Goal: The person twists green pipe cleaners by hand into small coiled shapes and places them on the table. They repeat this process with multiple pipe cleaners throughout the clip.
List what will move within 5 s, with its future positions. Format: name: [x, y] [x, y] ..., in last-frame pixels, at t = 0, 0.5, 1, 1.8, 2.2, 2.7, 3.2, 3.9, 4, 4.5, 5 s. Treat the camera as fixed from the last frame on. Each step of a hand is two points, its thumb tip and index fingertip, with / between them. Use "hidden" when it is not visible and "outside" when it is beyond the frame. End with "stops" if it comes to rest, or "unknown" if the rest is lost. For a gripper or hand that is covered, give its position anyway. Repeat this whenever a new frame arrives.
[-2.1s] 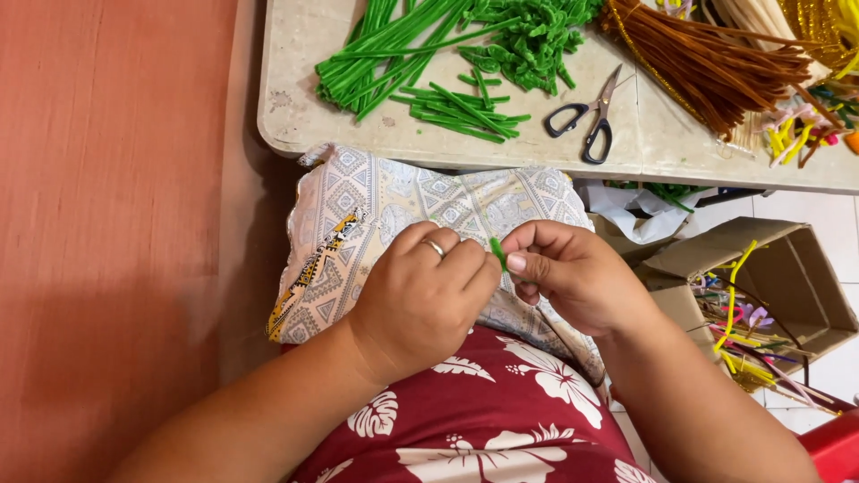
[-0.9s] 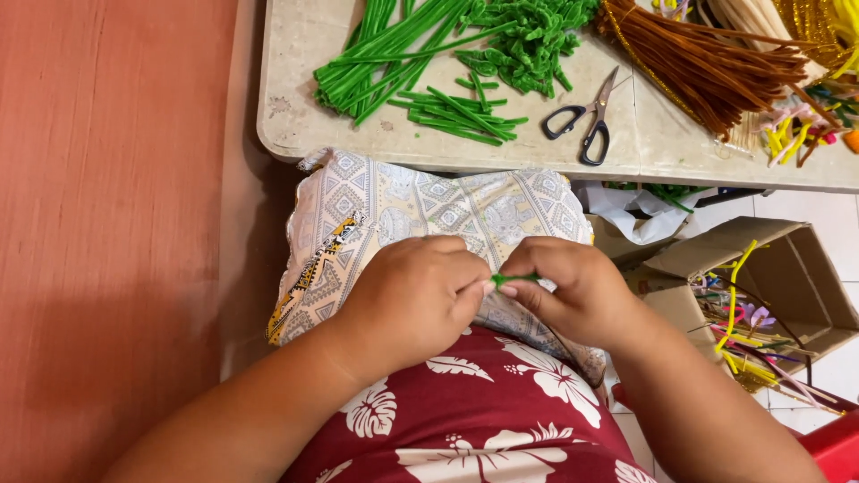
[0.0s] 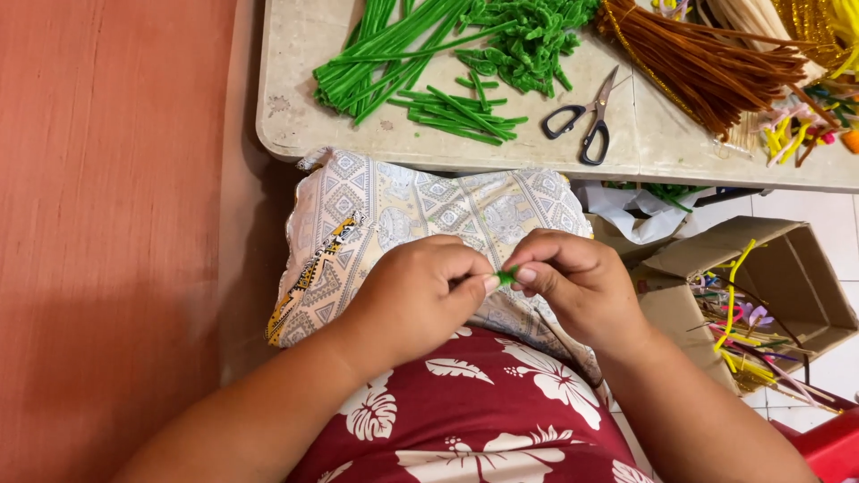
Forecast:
green pipe cleaner leaf: [506, 276] [517, 278] [506, 292] [518, 277] [506, 280] [502, 309] [500, 293] [478, 254] [473, 257] [468, 260] [467, 223]
left hand: [481, 281]/[483, 290] [485, 281]/[488, 296] [485, 284]/[476, 307] [494, 277]/[496, 275] [491, 279]/[480, 287] [477, 308]/[478, 329] [480, 298]/[477, 310] [470, 231]/[478, 244] [469, 232]/[471, 250] [470, 224]/[482, 239] [439, 205]/[475, 228]
right hand: [514, 271]/[509, 269] [534, 253]/[513, 279] [517, 296]/[514, 303] [526, 257]/[510, 281] [519, 276]/[512, 277] [508, 314]/[509, 308] [502, 296]/[499, 296] [485, 267]/[481, 279] [480, 273]/[479, 289] [482, 271]/[476, 275] [485, 255]/[481, 248]

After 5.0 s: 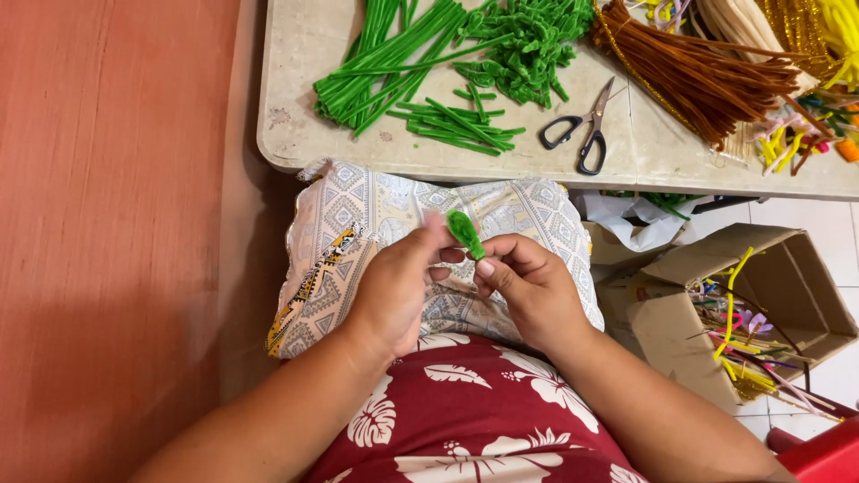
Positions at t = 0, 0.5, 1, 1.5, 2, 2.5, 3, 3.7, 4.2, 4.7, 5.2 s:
green pipe cleaner leaf: [464, 233] [462, 238] [521, 70] hidden hidden hidden hidden hidden hidden hidden hidden
long green pipe cleaner: hidden hidden hidden hidden hidden [438, 183] [444, 215] [477, 237] [473, 235] [483, 248] [486, 256]
short green pipe cleaner: hidden hidden hidden hidden hidden [457, 166] [552, 146] [460, 238] [460, 237] [464, 249] [475, 259]
left hand: [437, 217]/[472, 239] [477, 248]/[471, 261] [477, 285]/[478, 264] [467, 281]/[473, 267] [470, 282]/[477, 269] [459, 229]/[469, 199] [432, 241]/[455, 232] [466, 250]/[471, 236] [460, 250]/[469, 246] [472, 261]/[480, 260] [478, 262]/[481, 271]
right hand: [483, 265]/[478, 258] [467, 279]/[469, 279] [536, 87]/[542, 80] [476, 125]/[476, 112] [498, 137]/[499, 144] [474, 195]/[479, 193] [567, 192]/[557, 177] [498, 254]/[482, 247] [502, 252]/[490, 240] [487, 255]/[494, 244] [473, 260]/[484, 257]

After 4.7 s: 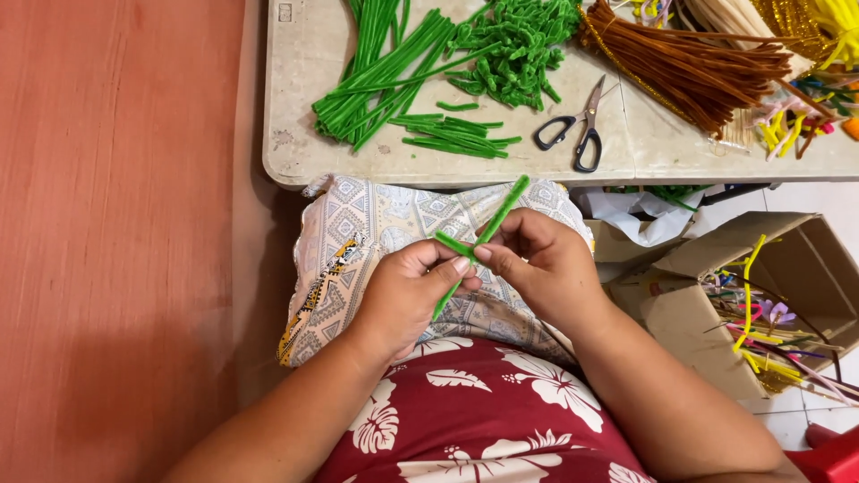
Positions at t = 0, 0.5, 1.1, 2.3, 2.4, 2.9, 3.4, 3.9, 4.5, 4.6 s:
short green pipe cleaner: [460, 248] [470, 257] [453, 250] [486, 266] [487, 266] [490, 264] [488, 269] [479, 254] [501, 253] [506, 252]
left hand: [468, 259]/[476, 258] [473, 260]/[477, 269] [454, 247]/[459, 258] [468, 277]/[481, 279] [472, 269]/[477, 271] [468, 262]/[475, 262] [478, 264]/[477, 262] [469, 253]/[467, 258] [457, 249]/[458, 254] [467, 251]/[464, 256]
right hand: [483, 253]/[490, 242] [468, 258]/[479, 255] [462, 297]/[463, 265] [478, 261]/[478, 261] [482, 261]/[479, 263] [495, 264]/[495, 271] [496, 267]/[480, 263] [480, 259]/[481, 265] [477, 248]/[480, 251] [482, 247]/[485, 249]

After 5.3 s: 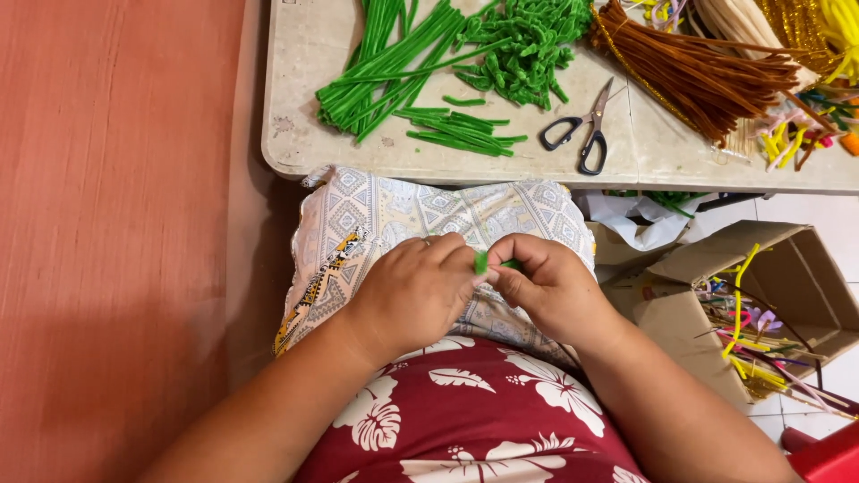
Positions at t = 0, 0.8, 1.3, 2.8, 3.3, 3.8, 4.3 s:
long green pipe cleaner: [481, 263] [481, 257] [471, 265] [444, 252] [447, 243] stops
short green pipe cleaner: [509, 263] [508, 255] hidden [488, 271] [469, 262] [484, 255] [470, 262]
left hand: [477, 282]/[467, 273] [461, 264]/[461, 261] [474, 277]/[465, 272] [454, 260]/[454, 282] [456, 249]/[455, 262] [461, 257]/[458, 262] [453, 255]/[455, 259]
right hand: [488, 275]/[487, 277] [491, 260]/[490, 262] [477, 276]/[476, 282] [464, 275]/[469, 278] [479, 261]/[470, 265] [480, 264]/[476, 262] [469, 269]/[474, 259]

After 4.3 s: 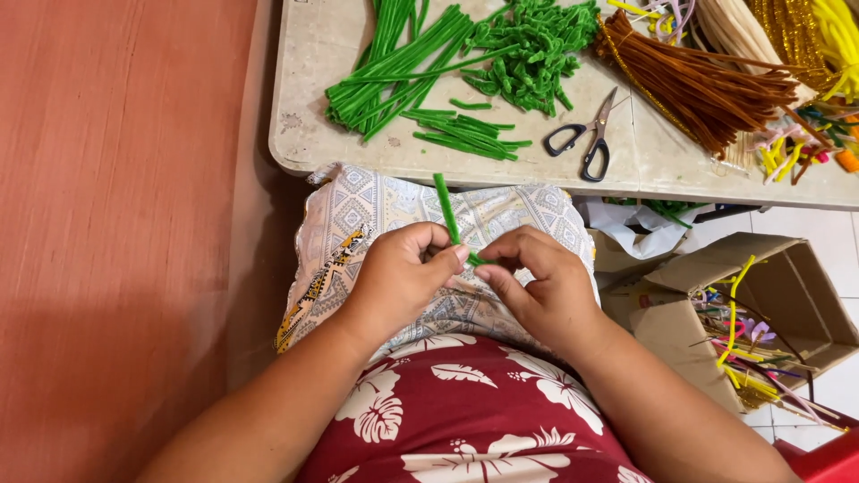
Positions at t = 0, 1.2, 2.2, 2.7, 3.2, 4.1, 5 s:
long green pipe cleaner: [455, 239] [477, 258] [469, 246] [480, 245] [490, 262] [481, 261] [495, 239]
left hand: [460, 253]/[461, 257] [458, 241]/[467, 246] [476, 256]/[471, 232] [465, 246]/[464, 241] [469, 284]/[464, 275] [475, 283]/[466, 283] [469, 254]/[475, 254]
right hand: [476, 267]/[481, 257] [478, 273]/[480, 271] [478, 262]/[477, 263] [495, 242]/[493, 232] [476, 271]/[473, 266] [484, 262]/[477, 231] [532, 230]/[502, 227]

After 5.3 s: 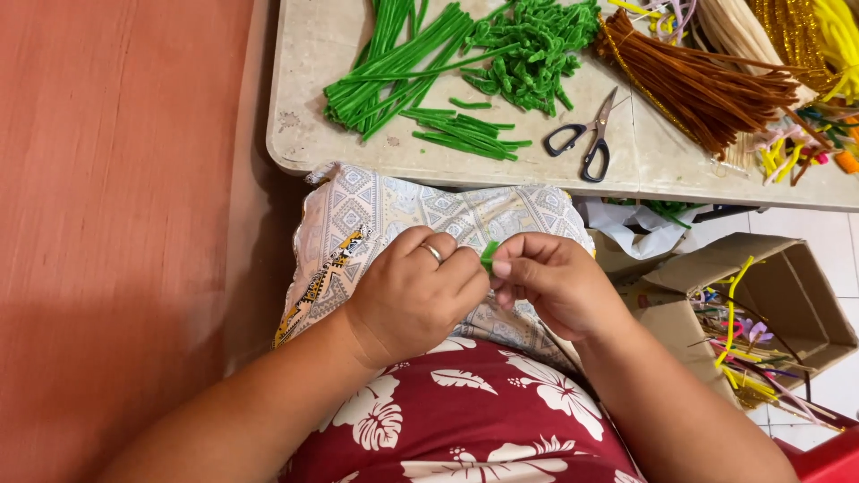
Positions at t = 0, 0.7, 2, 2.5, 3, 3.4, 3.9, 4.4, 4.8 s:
long green pipe cleaner: [489, 255] [488, 291] [501, 261] [503, 285] [500, 288] [483, 313] [507, 283] [487, 287] [499, 255]
left hand: [482, 277]/[469, 281] [472, 285]/[472, 298] [482, 271]/[468, 274] [487, 288]/[487, 296] [484, 286]/[472, 295] [488, 299]/[490, 311] [486, 283]/[482, 285] [470, 290]/[464, 296] [484, 268]/[487, 257]
right hand: [497, 267]/[495, 269] [491, 288]/[486, 285] [523, 264]/[507, 262] [506, 284]/[505, 281] [507, 286]/[504, 296] [501, 300]/[501, 292] [511, 270]/[511, 288] [494, 279]/[491, 294] [488, 273]/[484, 270]

